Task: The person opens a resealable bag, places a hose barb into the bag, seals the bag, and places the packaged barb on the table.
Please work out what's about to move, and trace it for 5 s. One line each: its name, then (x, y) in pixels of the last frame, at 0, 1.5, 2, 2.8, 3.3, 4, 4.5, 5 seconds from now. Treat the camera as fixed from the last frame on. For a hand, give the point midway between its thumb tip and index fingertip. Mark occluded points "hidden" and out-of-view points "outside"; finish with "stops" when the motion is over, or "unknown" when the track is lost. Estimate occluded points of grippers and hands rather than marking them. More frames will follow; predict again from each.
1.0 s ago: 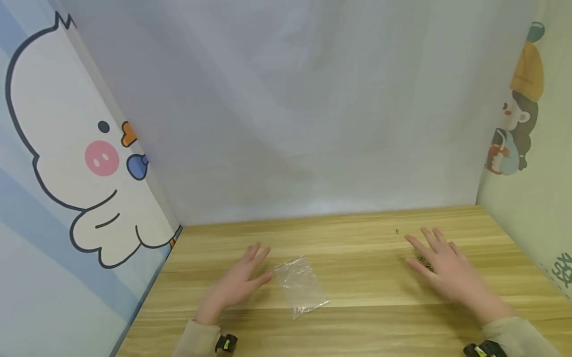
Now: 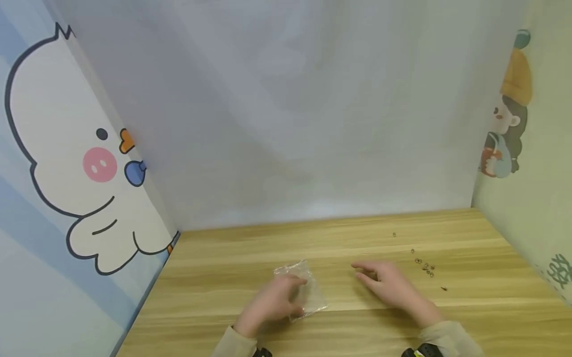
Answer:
clear resealable plastic bag: (305, 290) (322, 292) (324, 289) (325, 292) (330, 294) (328, 298) stops
left hand: (300, 290) (314, 299) (317, 296) (306, 290) (325, 282) (330, 281) (330, 282) (329, 286)
right hand: (346, 264) (335, 277) (341, 283) (338, 287) (338, 287) (335, 286) (331, 288) (331, 289)

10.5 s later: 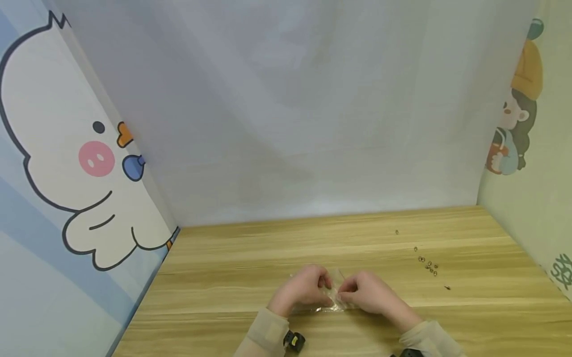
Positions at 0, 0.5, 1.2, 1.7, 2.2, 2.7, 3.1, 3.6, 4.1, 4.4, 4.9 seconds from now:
left hand: (324, 290) (325, 289) (337, 283) stops

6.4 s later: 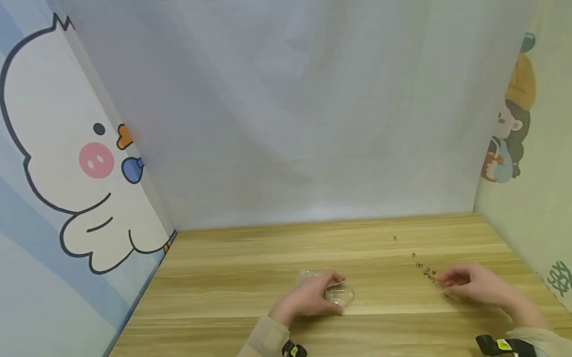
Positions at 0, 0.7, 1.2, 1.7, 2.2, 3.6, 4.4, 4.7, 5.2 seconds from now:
small metal hose barb: (445, 295) (446, 294) (445, 293) (444, 294) (444, 293) (348, 295) (344, 291) (339, 294) (338, 294)
right hand: (429, 279) (432, 286) (432, 287) (432, 287) (432, 286) (341, 292) (338, 287) (339, 287) (367, 281)

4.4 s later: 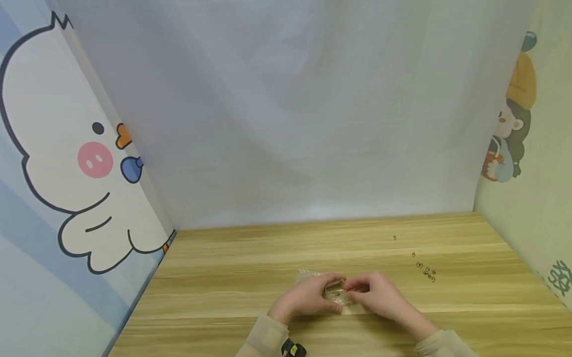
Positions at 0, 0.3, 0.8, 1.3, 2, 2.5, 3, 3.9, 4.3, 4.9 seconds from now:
small metal hose barb: (433, 280) (433, 280) hidden hidden (433, 280) (431, 281) (432, 283) (434, 283) (429, 282) (393, 286)
right hand: (338, 287) (339, 287) (367, 281) (416, 266) (422, 274) (420, 277) (421, 277) (423, 278) (417, 278) (383, 283)

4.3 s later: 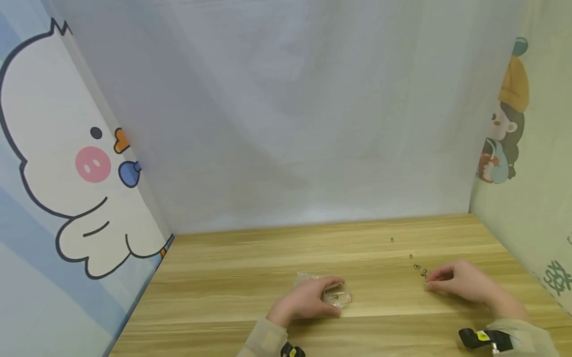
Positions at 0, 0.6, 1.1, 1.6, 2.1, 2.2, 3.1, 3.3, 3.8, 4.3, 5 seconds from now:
small metal hose barb: (426, 284) (390, 288) (363, 293) (345, 293) (341, 294) (342, 294) (347, 297) stops
right hand: (414, 279) (381, 284) (355, 289) (338, 289) (336, 290) (336, 290) (343, 286) (346, 289) (356, 289) (387, 276) (421, 261)

